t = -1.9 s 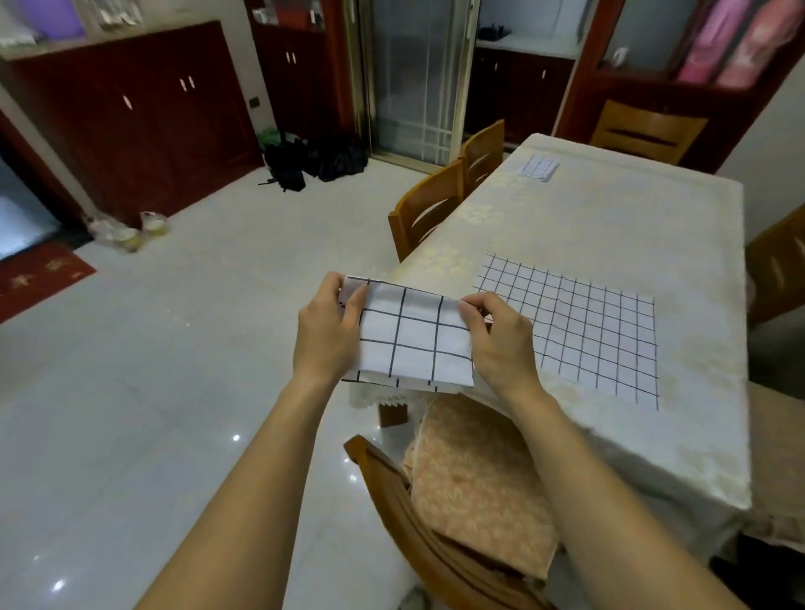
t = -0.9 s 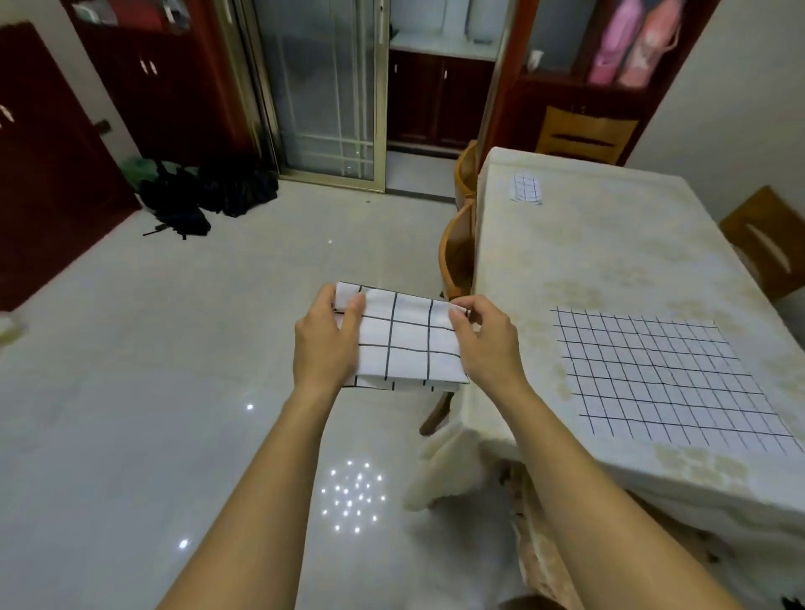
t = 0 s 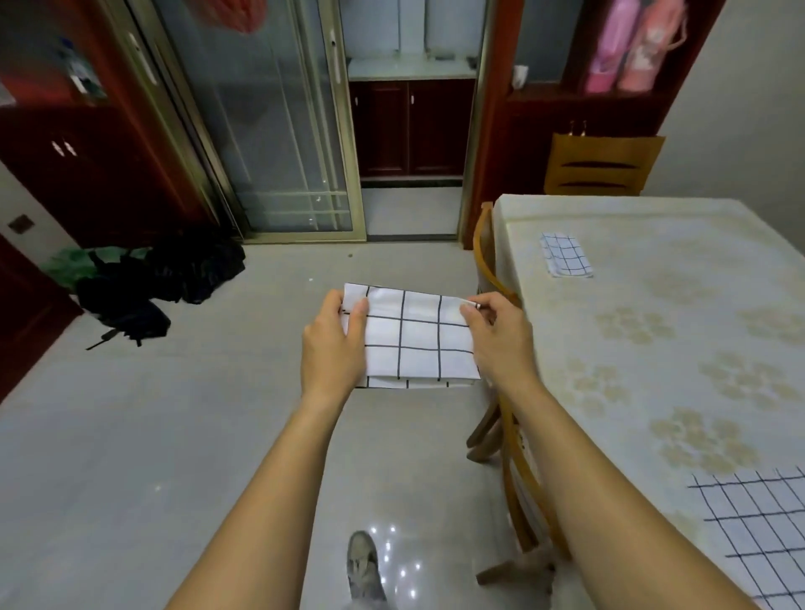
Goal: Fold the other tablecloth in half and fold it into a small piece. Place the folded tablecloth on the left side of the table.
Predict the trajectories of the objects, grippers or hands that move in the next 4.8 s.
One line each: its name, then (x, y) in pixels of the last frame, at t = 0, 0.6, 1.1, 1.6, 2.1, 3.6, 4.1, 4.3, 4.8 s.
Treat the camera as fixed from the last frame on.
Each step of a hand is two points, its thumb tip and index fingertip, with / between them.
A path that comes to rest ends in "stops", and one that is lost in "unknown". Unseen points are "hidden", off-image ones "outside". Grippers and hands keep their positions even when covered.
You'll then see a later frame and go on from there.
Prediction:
white black-grid cloth: (413, 336) (485, 208) (549, 200) (567, 233) (561, 250) stops
left hand: (357, 299)/(352, 318) (461, 177)/(465, 166) (537, 169)/(550, 165) (557, 212)/(577, 208) (550, 229)/(571, 228) (561, 248)/(582, 243) (609, 235)/(624, 239) (603, 253)/(619, 257) (594, 340)/(616, 346)
right hand: (467, 302)/(466, 304) (532, 193)/(528, 192) (590, 200)/(590, 193) (592, 241)/(595, 239) (583, 261)/(587, 263) (568, 243)/(593, 261) (608, 256)/(625, 264) (607, 273)/(633, 283) (604, 382)/(642, 404)

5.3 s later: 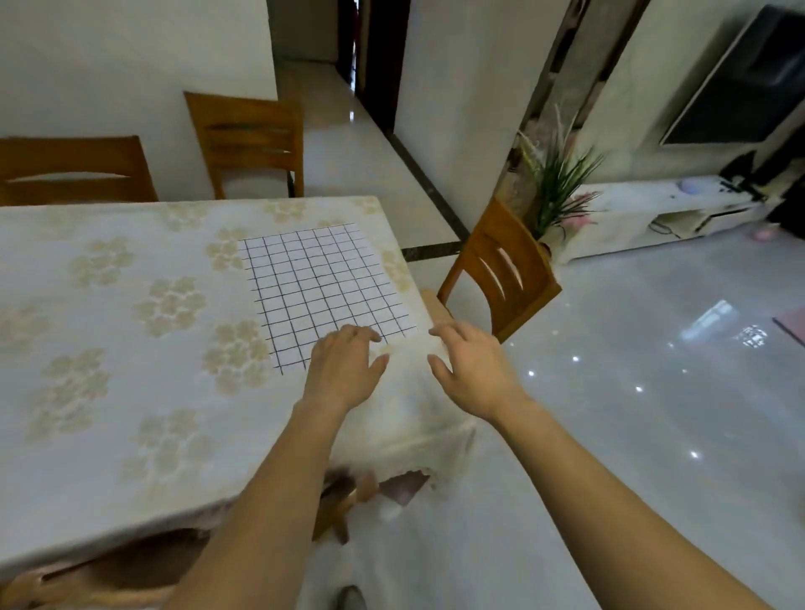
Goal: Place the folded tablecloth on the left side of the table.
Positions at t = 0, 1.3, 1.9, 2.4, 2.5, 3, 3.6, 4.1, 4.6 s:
left hand: (386, 353)/(378, 336) (487, 213)/(471, 211) (475, 177)/(462, 179) (430, 152)/(418, 157) (420, 150)/(409, 156) (387, 158)/(380, 167) (362, 214)/(359, 232) (350, 252)/(356, 274) (353, 273)/(355, 279)
right hand: (427, 352)/(429, 326) (515, 188)/(501, 179) (481, 153)/(465, 146) (436, 129)/(419, 123) (424, 125)/(408, 119) (375, 133)/(359, 132) (342, 180)/(326, 186) (333, 225)/(317, 238) (316, 273)/(313, 283)

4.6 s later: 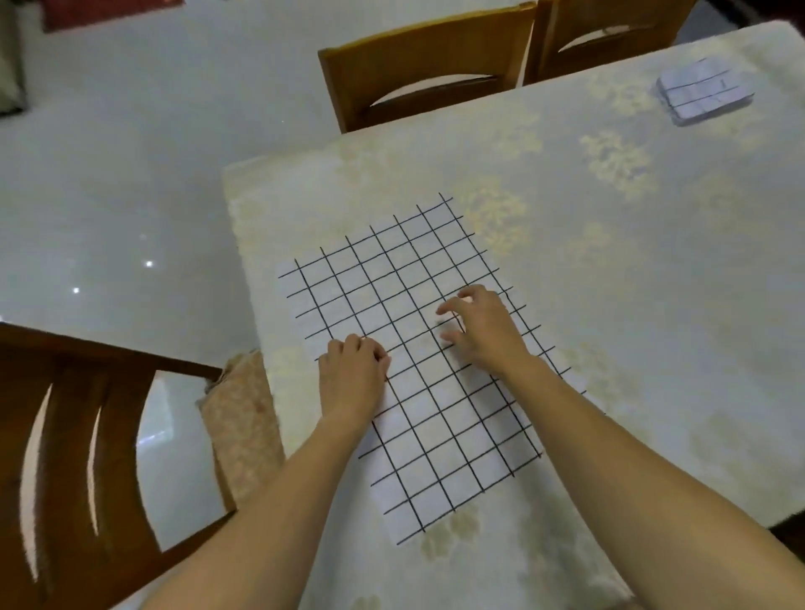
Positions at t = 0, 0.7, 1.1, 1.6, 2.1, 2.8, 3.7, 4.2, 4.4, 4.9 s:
white black-grid cloth: (419, 355) (417, 348) (417, 326) (434, 341) (396, 407) (430, 452) (429, 422) (443, 420) (441, 415) (474, 389)
left hand: (383, 353)/(378, 354) (387, 346)/(381, 348) (379, 310)/(376, 322) (406, 326)/(389, 319) (401, 351)/(396, 334) (436, 404)/(430, 404) (427, 376)/(423, 396) (424, 364)/(429, 368) (412, 365)/(394, 360) (386, 313)/(377, 258)
right hand: (443, 335)/(441, 315) (442, 322)/(444, 319) (449, 300)/(454, 299) (500, 311)/(507, 314) (458, 390)/(463, 397) (442, 385)/(455, 387) (447, 410)/(465, 370) (464, 401)/(475, 405) (489, 390)/(498, 411) (544, 378)/(527, 399)

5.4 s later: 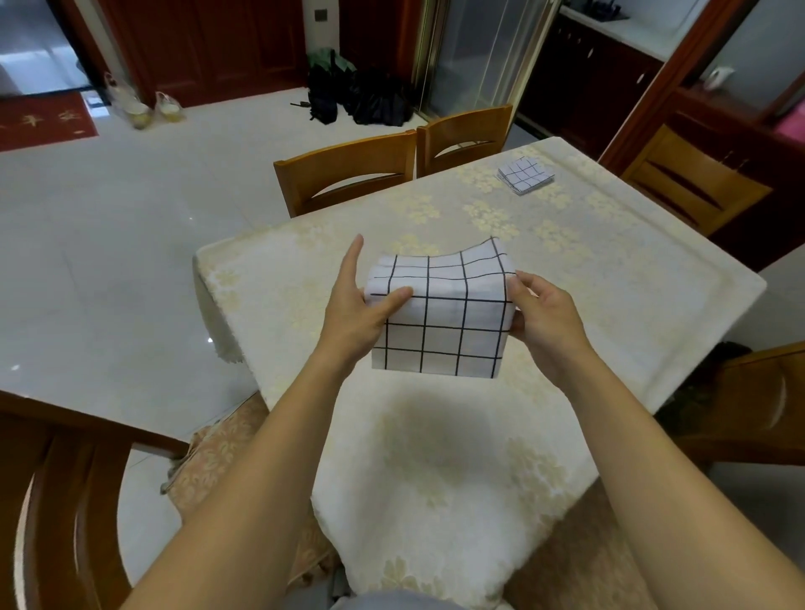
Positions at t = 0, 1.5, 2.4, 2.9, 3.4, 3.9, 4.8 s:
white black-grid cloth: (440, 312) (441, 321) (450, 338) (452, 356) (460, 411) (458, 464) outside
left hand: (408, 285)/(367, 235) (393, 280)/(376, 235) (427, 291)/(424, 275) (427, 318)/(427, 320) (445, 353)/(445, 356) (417, 410)/(417, 414) outside
right hand: (510, 279)/(497, 276) (511, 296)/(510, 263) (477, 292)/(474, 294) (482, 308)/(479, 313) (473, 369)/(478, 374) (524, 437)/(517, 439) outside

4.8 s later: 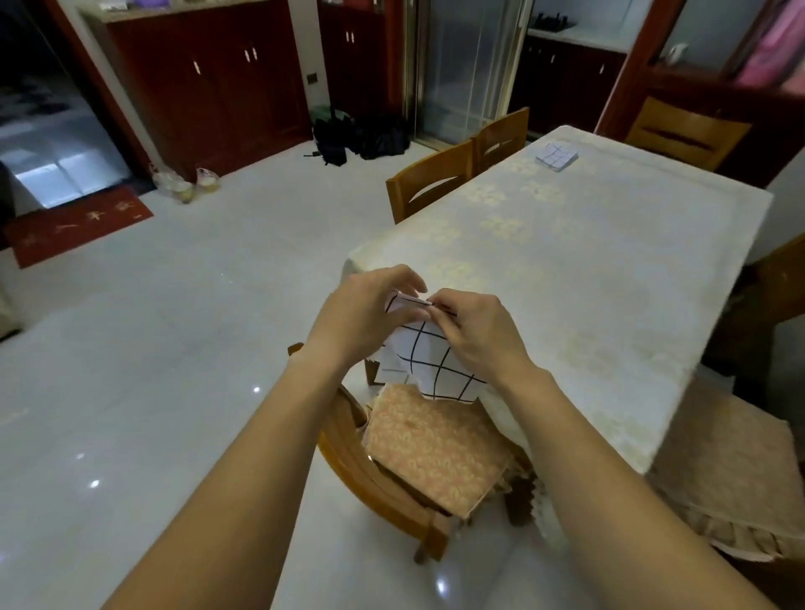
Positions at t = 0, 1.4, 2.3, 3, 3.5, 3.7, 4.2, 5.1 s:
white black-grid cloth: (425, 351) (239, 117) (376, 58) (444, 27) (522, 32) (544, 50) (567, 84) (565, 108)
left hand: (426, 312)/(421, 292) (252, 112)/(243, 112) (385, 64)/(388, 58) (469, 51)/(470, 56) (541, 58)/(537, 61) (565, 79)/(561, 80) (569, 131)/(580, 135) (563, 149)/(580, 148)
right hand: (426, 306)/(426, 311) (290, 134)/(295, 141) (413, 70)/(414, 77) (473, 46)/(475, 58) (556, 67)/(553, 71) (564, 101)/(561, 110) (560, 139)/(551, 143) (548, 162)/(551, 168)

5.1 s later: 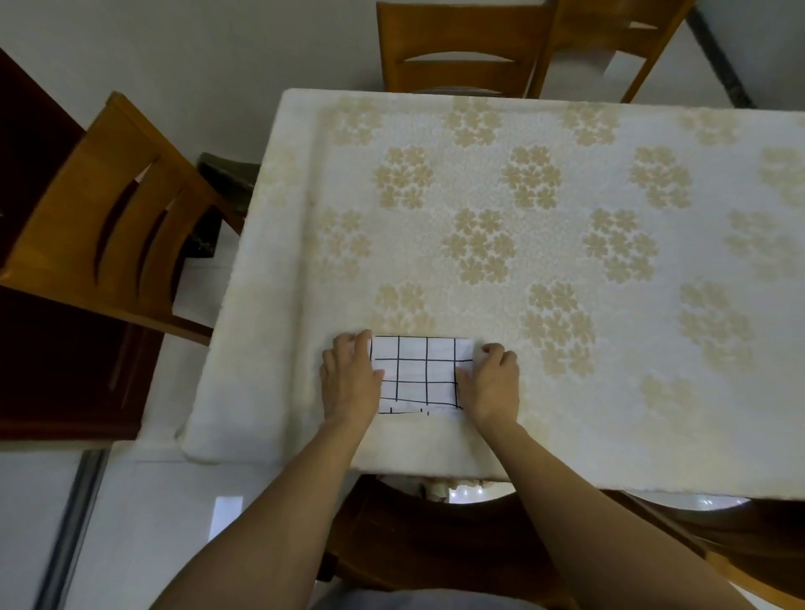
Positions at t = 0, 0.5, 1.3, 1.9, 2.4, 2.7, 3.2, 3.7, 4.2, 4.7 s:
left hand: (376, 372)/(366, 335) (419, 376)/(403, 339) (417, 394)/(402, 354) (409, 381)/(387, 343) (399, 380)/(373, 345) (408, 365)/(394, 325) (392, 372)/(356, 341) (400, 375)/(369, 339) (417, 418)/(405, 345) (411, 417)/(409, 342)
right hand: (463, 372)/(483, 356) (427, 379)/(437, 345) (426, 397)/(438, 360) (430, 387)/(443, 349) (423, 390)/(435, 356) (421, 367)/(421, 329) (416, 387)/(434, 346) (431, 381)/(449, 351) (415, 428)/(420, 345) (428, 427)/(426, 346)

